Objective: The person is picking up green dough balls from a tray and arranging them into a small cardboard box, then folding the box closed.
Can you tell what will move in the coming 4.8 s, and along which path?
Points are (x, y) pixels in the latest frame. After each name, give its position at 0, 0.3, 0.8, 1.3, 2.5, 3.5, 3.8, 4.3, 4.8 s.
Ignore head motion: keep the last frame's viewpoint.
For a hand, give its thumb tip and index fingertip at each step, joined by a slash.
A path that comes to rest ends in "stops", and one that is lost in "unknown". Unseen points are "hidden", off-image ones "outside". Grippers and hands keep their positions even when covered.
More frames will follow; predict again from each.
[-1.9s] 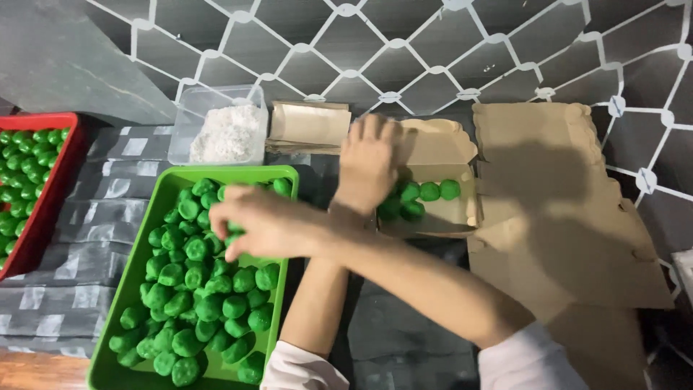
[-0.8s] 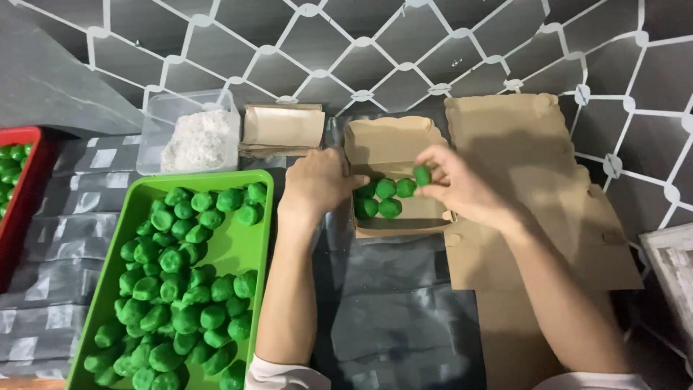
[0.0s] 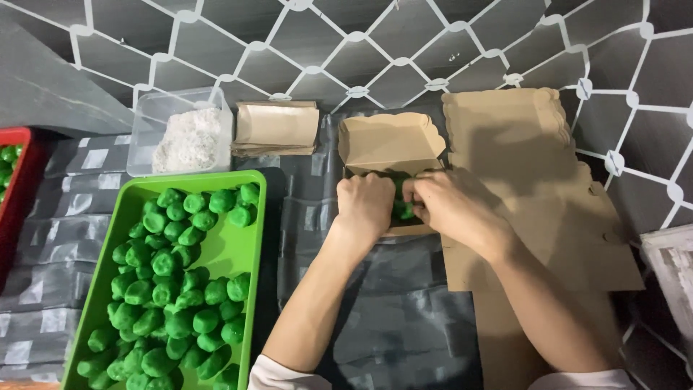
green dough ball: (412, 199) (410, 207) (415, 195) (422, 182) (425, 194) hidden hidden (424, 201) (424, 201)
left hand: (373, 203)/(377, 207) (374, 208)/(377, 211) (374, 209)/(376, 212) (380, 181)/(381, 155) (396, 200)/(396, 189) (385, 202)/(401, 185) (388, 206)/(400, 188) (406, 214)/(405, 194) (388, 205)/(394, 201)
right hand: (415, 211)/(419, 208) (410, 218)/(411, 208) (418, 210)/(418, 208) (439, 170)/(425, 159) (431, 201)/(423, 192) (434, 213)/(431, 199) (436, 208)/(429, 198) (443, 176)/(439, 177) (435, 211)/(433, 198)

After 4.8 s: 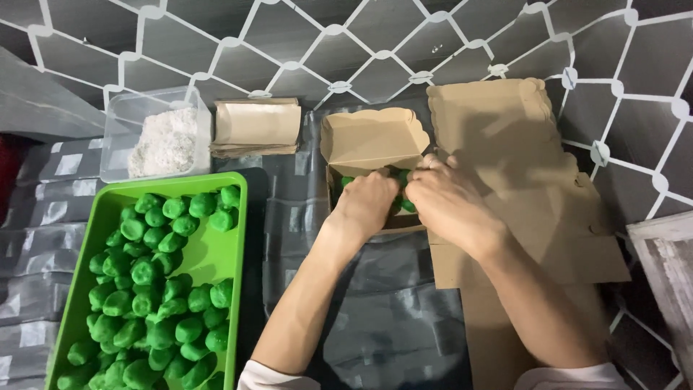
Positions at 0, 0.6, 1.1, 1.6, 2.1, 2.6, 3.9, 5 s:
small open cardboard box: (377, 170) (377, 172) (380, 150) (375, 155) (369, 168) (370, 165) (367, 170) (367, 170)
left hand: (373, 204)/(379, 200) (361, 216)/(367, 216) (360, 214)/(366, 218) (367, 217)/(374, 223) (335, 224)/(342, 221) (339, 200)/(341, 191) (338, 197)/(344, 196) (331, 191)/(323, 186)
right hand: (420, 210)/(417, 196) (410, 136)/(428, 139) (414, 135)/(425, 144) (407, 142)/(410, 150) (399, 139)/(401, 155) (403, 136)/(403, 149) (392, 190)/(393, 192) (420, 145)/(422, 126)

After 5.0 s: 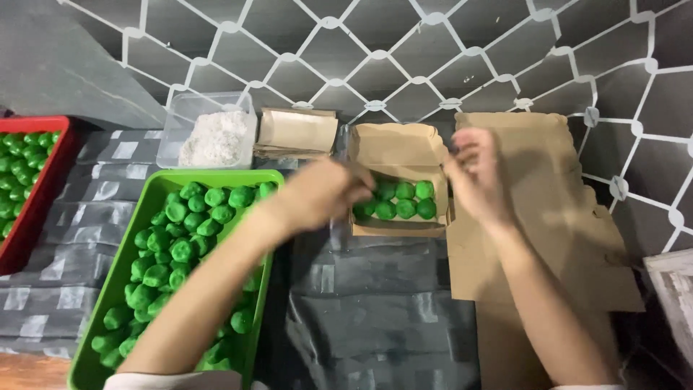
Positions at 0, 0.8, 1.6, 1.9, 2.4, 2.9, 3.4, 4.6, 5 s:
pinch of white grated coconut: hidden hidden (216, 132) (207, 128) (311, 174) (419, 245) (416, 244) stops
left hand: (366, 191)/(357, 187) (236, 154)/(238, 138) (220, 135)/(219, 120) (209, 121)/(205, 120) (317, 179)/(320, 166) (418, 247)/(428, 246) (406, 243)/(418, 246) (355, 251)/(366, 261) (355, 252)/(365, 265)
right hand: (448, 159)/(452, 143) (428, 147)/(428, 158) (423, 158)/(421, 167) (424, 158)/(422, 168) (421, 156)/(421, 166) (419, 157)/(423, 165) (418, 156)/(423, 163) (422, 154)/(427, 157) (417, 154)/(422, 163)

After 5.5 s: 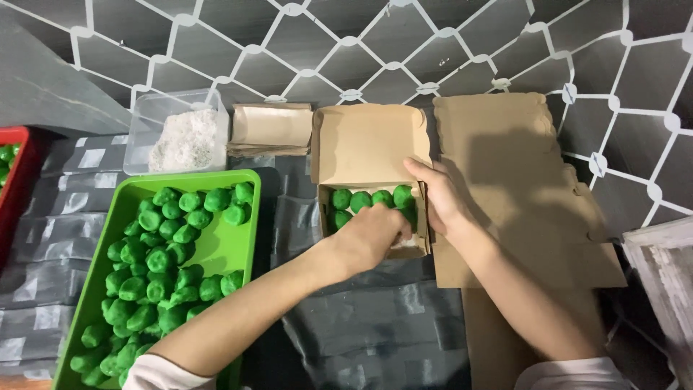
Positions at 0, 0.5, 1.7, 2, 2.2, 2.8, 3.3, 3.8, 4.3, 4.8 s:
left hand: (394, 237)/(405, 242) (403, 239)/(412, 239) (354, 248)/(365, 252) (353, 253)/(368, 252) (355, 252)/(374, 248) (360, 253)/(389, 244) (353, 230)/(374, 230) (193, 153)/(192, 136) (193, 134)/(192, 122) (188, 124)/(182, 122)
right hand: (387, 145)/(397, 157) (391, 145)/(397, 156) (392, 144)/(401, 151) (396, 146)/(402, 153) (393, 146)/(398, 157) (403, 158)/(404, 164) (404, 156)/(412, 159) (398, 149)/(402, 155) (401, 149)/(404, 158) (398, 144)/(400, 151)

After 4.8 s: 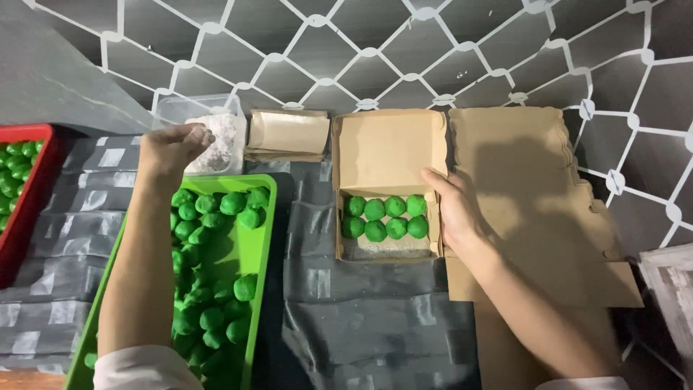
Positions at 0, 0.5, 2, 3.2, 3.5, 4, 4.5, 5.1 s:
pinch of white grated coconut: (206, 136) (282, 185) hidden hidden hidden hidden hidden hidden
left hand: (207, 129)/(201, 127) (289, 194)/(288, 181) (349, 239)/(358, 252) (369, 243)/(379, 251) (383, 249)/(393, 257) (404, 248)/(414, 256) (399, 246)/(411, 256) (359, 252)/(366, 261)
right hand: (415, 157)/(416, 164) (416, 157)/(418, 159) (418, 171)/(420, 164) (411, 169)/(417, 174) (409, 170)/(415, 174) (407, 169)/(410, 170) (407, 167)/(415, 168) (409, 175)/(413, 174)

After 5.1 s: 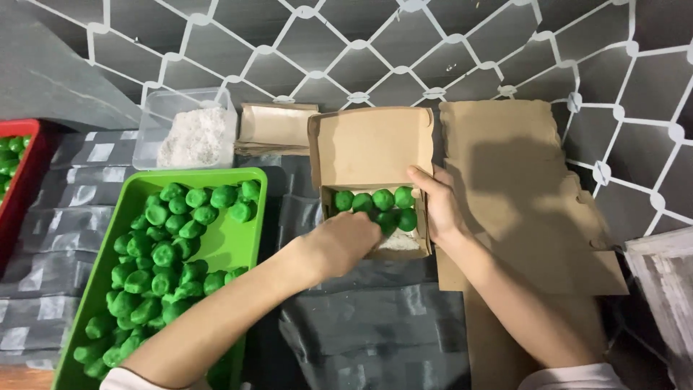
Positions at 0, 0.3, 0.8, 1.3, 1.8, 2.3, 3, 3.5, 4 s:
left hand: (351, 246)/(358, 254) (350, 242)/(354, 253) (371, 242)/(372, 254) (398, 243)/(400, 258) (348, 246)/(354, 255) (337, 243)/(364, 249) (194, 131)/(200, 118) (179, 122)/(191, 109) (190, 123)/(200, 112)

